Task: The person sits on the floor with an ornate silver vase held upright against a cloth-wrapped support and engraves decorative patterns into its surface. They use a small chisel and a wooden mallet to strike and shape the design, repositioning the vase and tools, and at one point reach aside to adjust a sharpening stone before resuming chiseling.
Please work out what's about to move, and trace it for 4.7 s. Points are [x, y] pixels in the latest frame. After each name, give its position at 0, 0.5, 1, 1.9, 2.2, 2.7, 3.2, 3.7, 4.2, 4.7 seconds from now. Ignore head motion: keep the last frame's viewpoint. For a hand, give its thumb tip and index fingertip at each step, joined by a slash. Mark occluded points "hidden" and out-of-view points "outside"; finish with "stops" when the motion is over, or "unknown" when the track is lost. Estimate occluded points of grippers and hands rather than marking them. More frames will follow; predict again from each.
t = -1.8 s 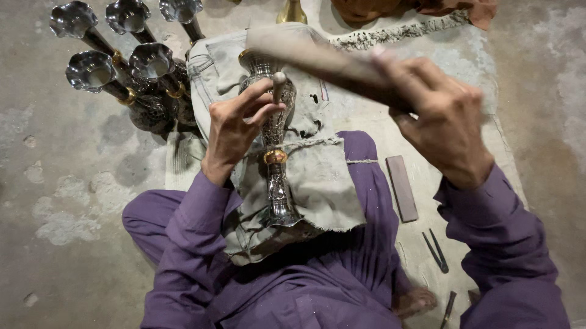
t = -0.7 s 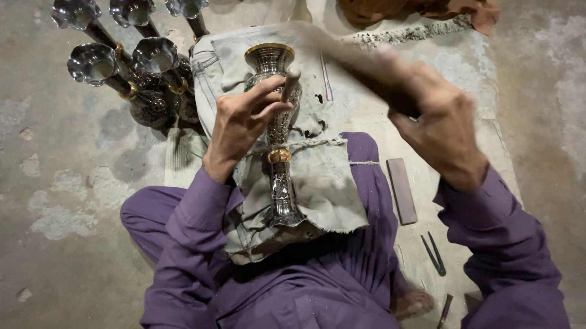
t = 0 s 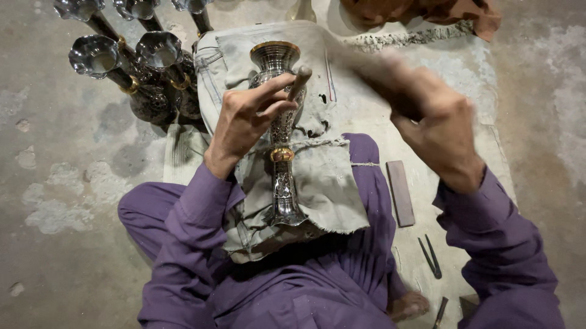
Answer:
long wooden mallet: [380, 78] [373, 81] [381, 80] [367, 75] [405, 32] [380, 31] [394, 94] [397, 45] [372, 37] [371, 79]
small chisel: [299, 84] [301, 85] [304, 85] [295, 80] [293, 79] [288, 79] [278, 80] [282, 78] [286, 75] [274, 79]
left hand: [294, 105]/[295, 75] [296, 104]/[300, 77] [297, 104]/[301, 77] [292, 97]/[291, 69] [290, 98]/[289, 68] [287, 100]/[285, 70] [280, 96]/[279, 64] [280, 96]/[280, 64] [283, 95]/[284, 66] [277, 93]/[272, 61]
right hand: [396, 97]/[396, 57] [398, 104]/[400, 60] [406, 101]/[407, 60] [395, 110]/[387, 61] [401, 76]/[402, 33] [380, 68]/[358, 31] [339, 145]/[350, 114] [378, 87]/[387, 51] [388, 70]/[376, 32] [395, 82]/[370, 56]

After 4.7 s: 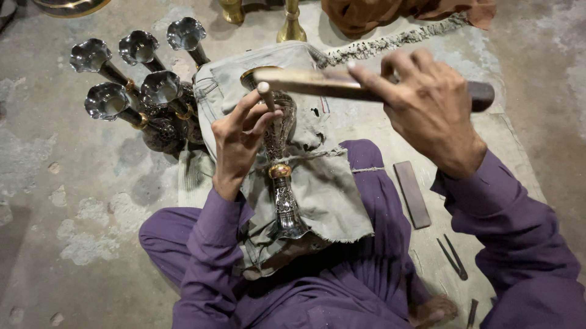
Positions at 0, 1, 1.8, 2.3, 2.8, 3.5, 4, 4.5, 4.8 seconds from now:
long wooden mallet: [362, 88] [373, 77] [368, 66] [371, 57] [384, 61] [367, 61] [361, 54] [353, 70] [418, 122]
small chisel: [268, 100] [270, 95] [273, 91] [276, 92] [278, 93] [281, 97] [283, 97] [235, 101] [251, 84]
left hand: [274, 112]/[264, 84] [273, 109]/[264, 82] [276, 108]/[267, 82] [277, 109]/[267, 82] [279, 109]/[271, 83] [279, 110]/[274, 85] [282, 111]/[278, 87] [254, 107]/[245, 92] [260, 107]/[255, 78]
right hand: [386, 87]/[357, 66] [394, 82]/[374, 41] [402, 78]/[383, 48] [397, 75]/[388, 38] [401, 79]/[391, 43] [392, 83]/[377, 42] [369, 83]/[353, 32] [381, 101]/[368, 65] [349, 163]/[366, 145]

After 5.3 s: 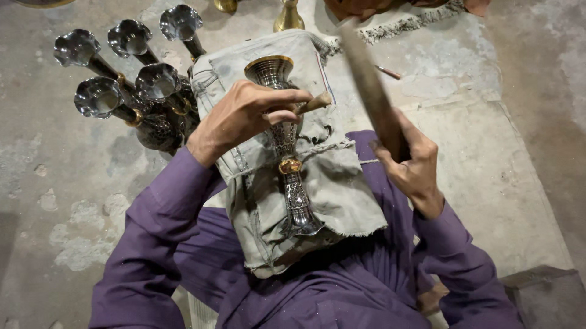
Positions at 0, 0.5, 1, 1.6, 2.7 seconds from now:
long wooden mallet: [377, 105] [373, 97] [396, 96] [377, 106] [400, 125]
right hand: [375, 143]/[393, 103] [394, 135]/[397, 94] [408, 124]/[420, 84] [404, 132]/[407, 91] [397, 144]/[411, 117]

